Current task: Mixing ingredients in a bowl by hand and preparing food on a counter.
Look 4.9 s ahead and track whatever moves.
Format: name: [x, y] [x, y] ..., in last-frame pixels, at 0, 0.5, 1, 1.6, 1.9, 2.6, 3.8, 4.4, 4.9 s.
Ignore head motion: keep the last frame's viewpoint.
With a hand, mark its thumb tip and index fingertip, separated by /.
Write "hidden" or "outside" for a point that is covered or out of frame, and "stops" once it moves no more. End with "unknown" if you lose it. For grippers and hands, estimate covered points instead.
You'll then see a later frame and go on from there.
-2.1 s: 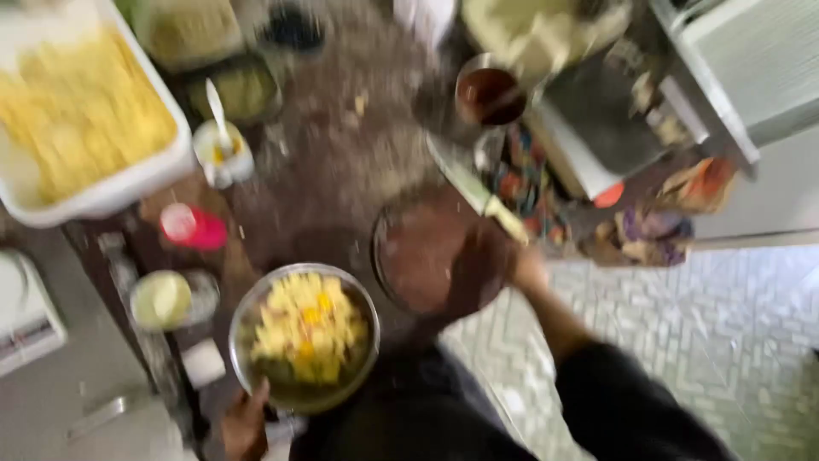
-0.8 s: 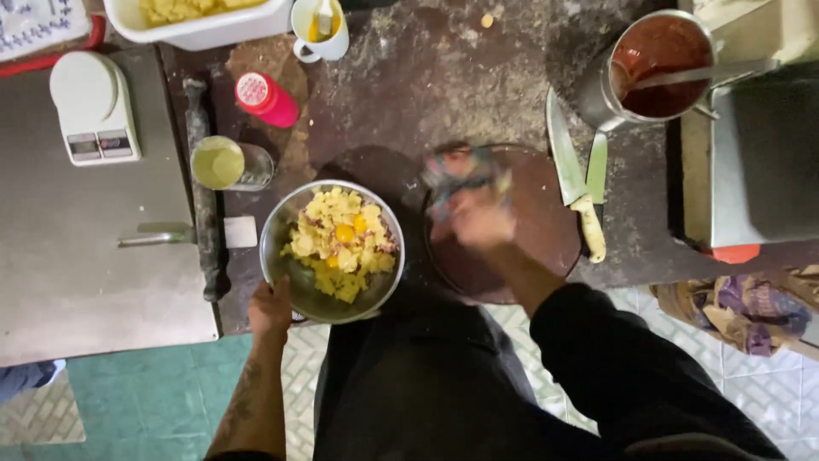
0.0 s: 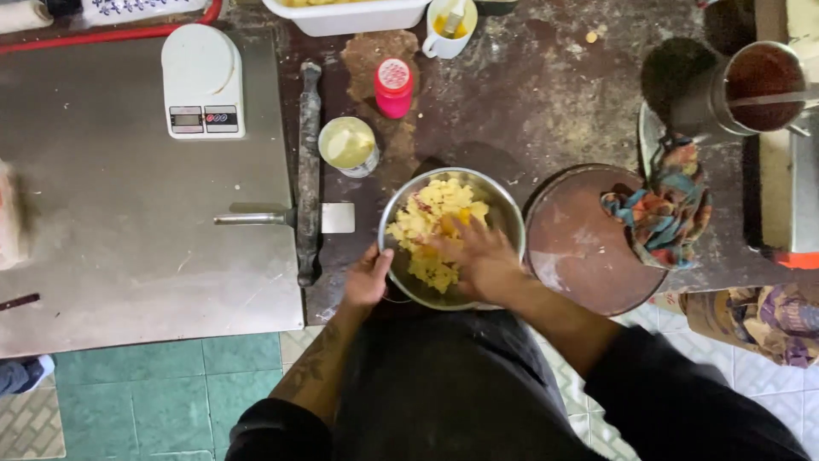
steel mixing pot: [452, 239] [442, 238] [434, 236] [435, 239] [439, 240] [445, 241] [441, 245] [437, 244] [445, 242]
left hand: [388, 252]/[388, 241] [383, 250]/[378, 232] [379, 252]/[375, 234] [379, 247]/[372, 227] [380, 255]/[373, 237] stops
right hand: [460, 278]/[430, 237] [422, 258]/[420, 252] [447, 254]/[444, 243] [426, 268]/[432, 267] [450, 258]/[430, 236] [416, 258]/[423, 244] [445, 256]/[411, 239] [461, 257]/[447, 244] [461, 256]/[460, 247]

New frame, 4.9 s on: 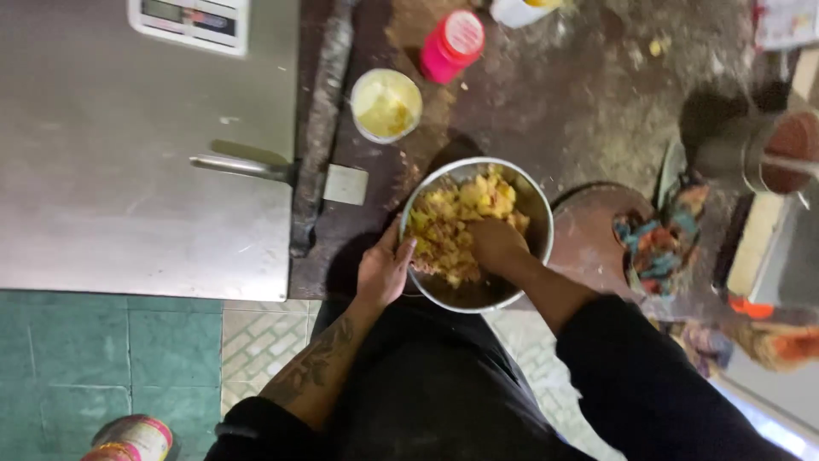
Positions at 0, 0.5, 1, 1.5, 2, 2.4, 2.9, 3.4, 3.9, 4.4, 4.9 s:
steel mixing pot: [476, 236] [475, 230] [466, 236] [471, 239] [476, 237] [469, 234] [466, 237] [463, 230] [468, 240] [460, 236] [457, 249]
cheese, ham and egg mixture: [463, 225] [464, 216] [452, 229] [458, 230] [463, 229] [453, 228] [447, 228] [454, 221] [458, 226] [452, 225] [442, 240]
left hand: [408, 237]/[397, 216] [410, 241]/[396, 217] [399, 246]/[392, 221] [407, 247]/[398, 224] [409, 249]/[397, 222] [405, 246]/[394, 222] [402, 242]/[393, 219] [406, 241]/[396, 216] [405, 243]/[394, 221] [394, 241]/[382, 222] [393, 247]/[383, 227]
right hand: [476, 246]/[474, 235] [437, 248]/[433, 240] [459, 244]/[444, 209] [467, 257]/[455, 237] [472, 236]/[475, 235] [472, 229]/[453, 204] [467, 240]/[469, 235] [434, 252]/[430, 248] [409, 256]/[412, 253] [398, 242]/[396, 232] [446, 275]/[442, 246]

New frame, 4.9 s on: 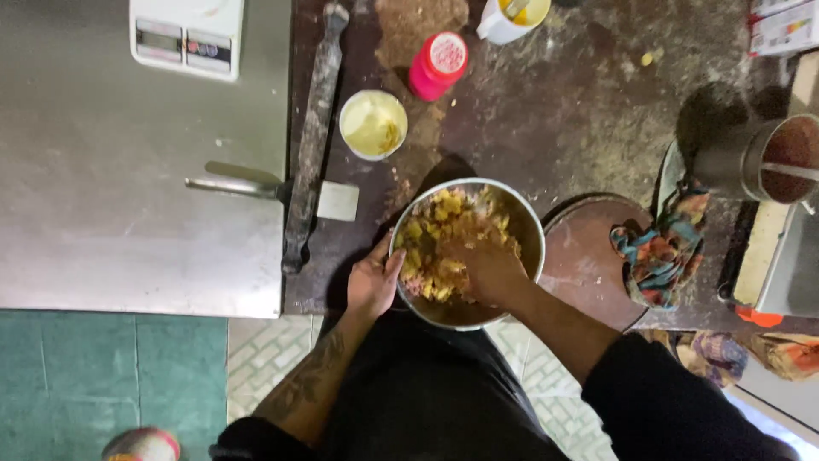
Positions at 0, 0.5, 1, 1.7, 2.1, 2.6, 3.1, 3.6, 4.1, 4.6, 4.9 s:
steel mixing pot: [467, 254] [473, 248] [472, 251] [471, 245] [470, 256] [464, 260] [481, 245] [478, 238] [475, 249] [471, 243] [476, 240]
cheese, ham and egg mixture: [452, 243] [459, 237] [459, 234] [460, 233] [457, 245] [449, 253] [459, 230] [458, 227] [457, 235] [452, 228] [461, 226]
left hand: [402, 251]/[392, 230] [407, 246]/[397, 227] [405, 245]/[396, 224] [403, 249]/[395, 228] [392, 257]/[393, 232] [387, 250]/[389, 232] [413, 236]/[409, 219] [408, 233]/[402, 215] stops
right hand: [455, 278]/[452, 250] [439, 277]/[432, 237] [443, 270]/[441, 259] [437, 286]/[429, 276] [449, 281]/[448, 271] [465, 237]/[460, 232] [425, 249]/[427, 247] [444, 229]/[430, 212] [461, 276]/[447, 255] [446, 260]/[442, 252] [441, 278]/[443, 273]

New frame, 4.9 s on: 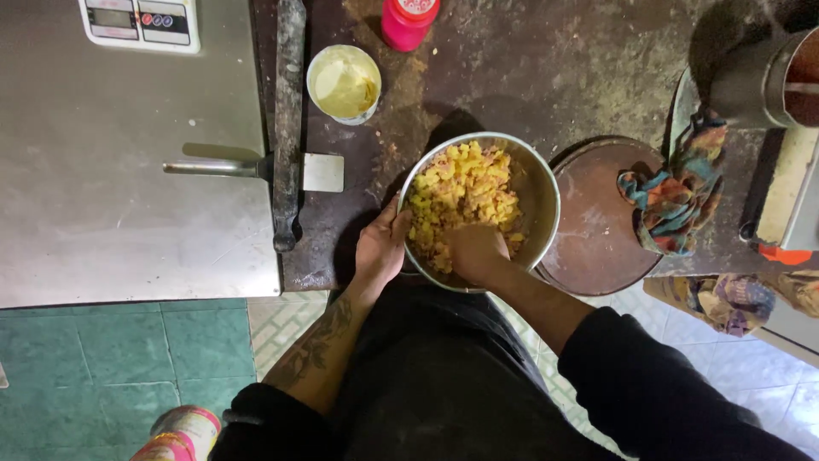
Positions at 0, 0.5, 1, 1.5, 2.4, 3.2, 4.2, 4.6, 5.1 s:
steel mixing pot: [479, 213] [477, 227] [473, 232] [477, 226] [472, 218] [484, 209] [526, 220] stops
cheese, ham and egg mixture: [463, 201] [461, 211] [451, 223] [461, 219] [459, 207] [464, 200] [465, 241] [472, 231] [492, 202]
handful of yellow cheese: hidden hidden hidden hidden hidden hidden outside outside [526, 183]
left hand: [406, 215]/[399, 199] [405, 220]/[398, 203] [406, 220]/[398, 205] [408, 217]/[403, 202] [403, 216]/[404, 199] [407, 201]/[402, 183] outside outside [512, 191]/[513, 162]
right hand: [448, 256]/[451, 251] [428, 267]/[431, 264] [483, 230]/[489, 236] [448, 221]/[446, 168] [421, 219]/[424, 219] [453, 232]/[445, 195] [493, 243]/[487, 225] [499, 222]/[497, 205] [491, 213]/[501, 181]

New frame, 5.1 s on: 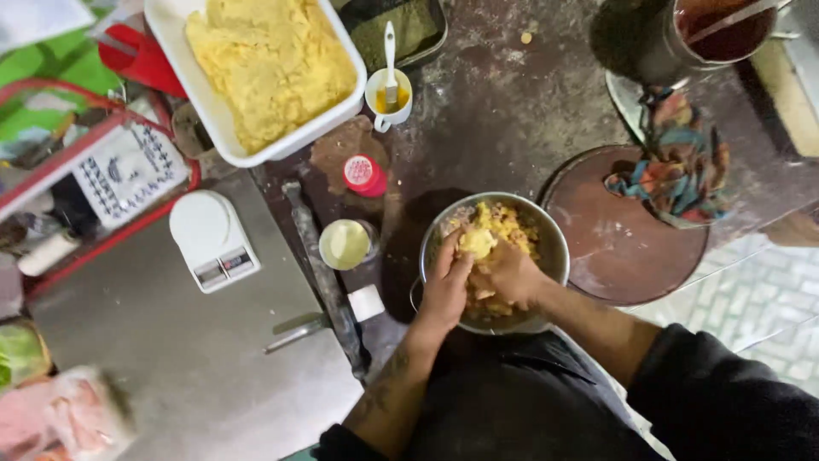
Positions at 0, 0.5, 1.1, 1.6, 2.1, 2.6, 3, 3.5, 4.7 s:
handful of yellow cheese: [476, 242] [475, 248] [497, 287] [495, 273] [497, 265] [491, 282] [486, 269] [473, 274] hidden
left hand: [464, 254]/[461, 231] [480, 276]/[464, 270] [489, 266]/[478, 271] [484, 270]/[491, 266] [492, 280]/[477, 265] [487, 290]/[488, 280] [472, 285]/[444, 260] [480, 270]/[467, 270] [450, 237]/[446, 218]
right hand: [470, 275]/[467, 246] [510, 259]/[495, 245] [485, 279]/[488, 261] [496, 289]/[492, 251] [512, 269]/[503, 248] [500, 290]/[494, 273] [503, 277]/[491, 260] [488, 271]/[485, 264] [508, 261]/[504, 247]

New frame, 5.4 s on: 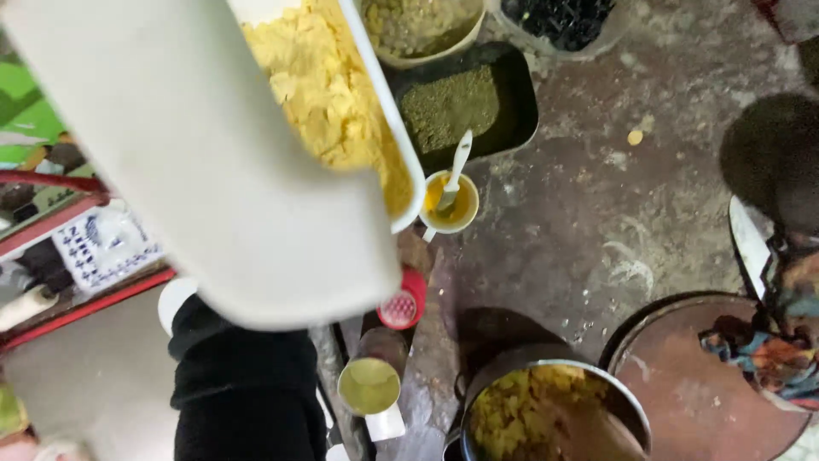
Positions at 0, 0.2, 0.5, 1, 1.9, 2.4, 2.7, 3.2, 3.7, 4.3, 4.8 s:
steel mixing pot: [554, 423] [554, 423] [554, 423] [554, 423] [554, 423] [554, 423] [554, 423] [554, 423] [554, 423] outside [552, 445]
cheese, ham and egg mixture: [529, 427] [527, 437] [523, 454] outside outside outside outside outside outside outside outside
handful of yellow cheese: hidden [255, 115] [366, 272] [489, 428] [504, 435] [538, 447] [505, 449] [513, 448] hidden hidden hidden
left hand: [302, 88]/[291, 80] [286, 102]/[289, 109] [377, 305]/[384, 286] [506, 450]/[494, 420] [498, 460]/[500, 427] outside [514, 455]/[491, 427] outside/[514, 444] outside/[500, 447] outside [476, 441]/[470, 435]

